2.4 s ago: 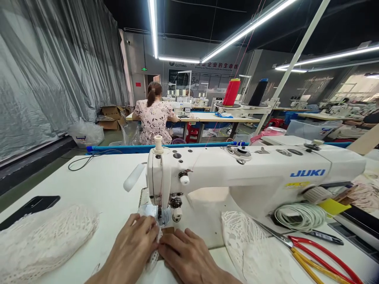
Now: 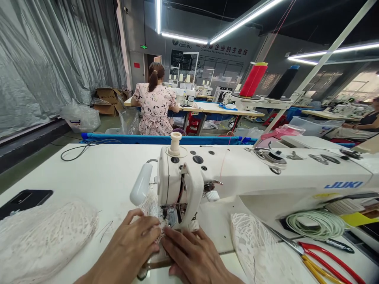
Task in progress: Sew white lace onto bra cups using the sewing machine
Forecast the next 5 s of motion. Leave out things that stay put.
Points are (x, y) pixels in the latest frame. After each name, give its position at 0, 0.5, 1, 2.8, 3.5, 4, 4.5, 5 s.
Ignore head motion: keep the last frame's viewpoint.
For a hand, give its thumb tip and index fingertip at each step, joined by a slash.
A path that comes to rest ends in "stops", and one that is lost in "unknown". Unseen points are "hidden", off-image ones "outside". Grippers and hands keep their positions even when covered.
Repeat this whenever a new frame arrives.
white lace bra cup piece: (151, 217) (144, 228) (146, 211) (148, 209) (153, 208) stops
white lace bra cup piece: (261, 252) (261, 252) (261, 252) (227, 249) (178, 234) (175, 233) stops
left hand: (154, 231)/(161, 238) (131, 261)/(140, 257) (164, 233)/(168, 236) (159, 239)/(171, 239) (162, 233)/(170, 233) (162, 229)/(171, 230) (164, 231)/(172, 231) (163, 230)/(169, 234)
right hand: (166, 267)/(163, 239) (169, 264)/(162, 242) (165, 271)/(164, 240) (227, 248)/(222, 247) (176, 227)/(176, 228) (180, 234)/(179, 232) (185, 230)/(183, 233) (184, 227)/(178, 229)

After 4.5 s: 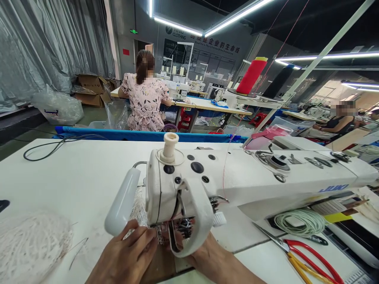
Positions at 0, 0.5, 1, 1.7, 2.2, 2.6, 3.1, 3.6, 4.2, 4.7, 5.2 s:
white lace bra cup piece: (139, 215) (139, 215) (140, 214) (140, 214) (140, 213) (140, 214) (141, 214) (141, 217) (140, 216) (142, 215) (133, 253)
white lace bra cup piece: (165, 235) (164, 235) (165, 234) (165, 233) (166, 234) (166, 234) (166, 233) (165, 235) (166, 230) (207, 226) (207, 219)
left hand: (154, 245)/(162, 242) (152, 245)/(159, 246) (150, 244)/(160, 241) (150, 240)/(159, 242) (152, 243)/(155, 247) (151, 243)/(159, 240) (153, 242)/(156, 243) (153, 247)/(154, 255) (151, 247)/(154, 261) (151, 242)/(153, 248) (142, 226)/(149, 228)

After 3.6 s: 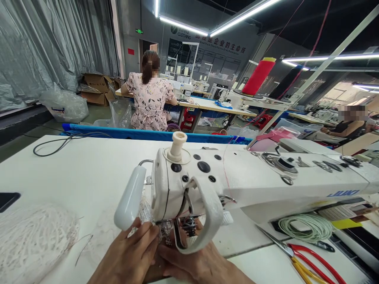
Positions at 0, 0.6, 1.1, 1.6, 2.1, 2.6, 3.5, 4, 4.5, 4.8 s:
white lace bra cup piece: (144, 214) (144, 213) (146, 212) (136, 249) outside (172, 282) (167, 268) (162, 256) (160, 251) (160, 250)
white lace bra cup piece: (168, 233) (168, 228) (210, 226) (210, 219) (238, 224) (229, 230) stops
left hand: (156, 244)/(157, 252) (155, 244)/(158, 258) (155, 239)/(156, 245) (146, 223)/(153, 226) (134, 256)/(135, 270) (131, 242)/(148, 238) (157, 270)/(165, 256) (155, 249)/(163, 236) (148, 249)/(160, 240) (149, 252)/(161, 244)
right hand: (163, 270)/(159, 248) (159, 270)/(161, 249) (162, 276)/(160, 239) (171, 249)/(179, 238) (197, 241)/(195, 238) (187, 247)/(188, 240) (164, 249)/(167, 238) (167, 234)/(165, 220) (170, 256)/(169, 264) (163, 279)/(171, 269)

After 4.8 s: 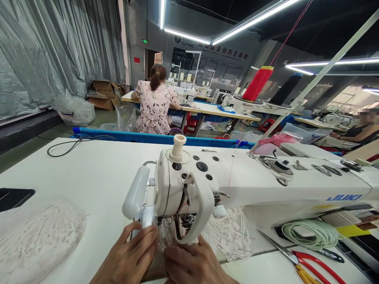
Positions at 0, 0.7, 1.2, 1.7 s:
white lace bra cup piece: (161, 248) (160, 258) (158, 258) (160, 255)
left hand: (151, 248)/(162, 243) (156, 248)/(164, 239) (155, 240)/(163, 231) (152, 241)/(162, 232)
right hand: (164, 275)/(172, 268) outside/(165, 231) outside/(164, 235) (168, 268)/(168, 246)

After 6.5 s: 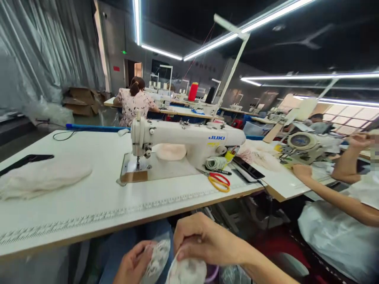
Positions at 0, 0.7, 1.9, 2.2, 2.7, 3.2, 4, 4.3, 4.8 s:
white lace bra cup piece: (157, 259) outside outside outside outside outside outside outside outside
white lace bra cup piece: (187, 271) outside outside outside outside outside outside outside outside
left hand: (158, 242)/(159, 243) (136, 274)/(146, 269) unknown
right hand: (176, 258)/(177, 261) (159, 263)/(157, 265) outside outside outside outside outside outside outside

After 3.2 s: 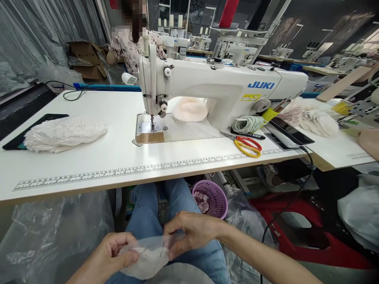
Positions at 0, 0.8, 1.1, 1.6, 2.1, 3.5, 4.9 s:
white lace bra cup piece: (147, 257) (148, 257) (154, 254) (157, 251) (164, 243) (162, 249) (156, 241)
white lace bra cup piece: (150, 259) (152, 259) (157, 256) (159, 252) (167, 244) (165, 250) (163, 237)
left hand: (141, 249)/(139, 260) (146, 250)/(146, 259) (153, 248)/(153, 256) (166, 239)/(162, 245) (163, 244)/(164, 240) (160, 242)/(164, 245) (148, 231)/(150, 242)
right hand: (170, 262)/(167, 253) (171, 259)/(165, 252) (176, 258)/(170, 251) (175, 258)/(175, 245) (170, 244)/(172, 240) (172, 252)/(172, 249) (171, 231)/(169, 235)

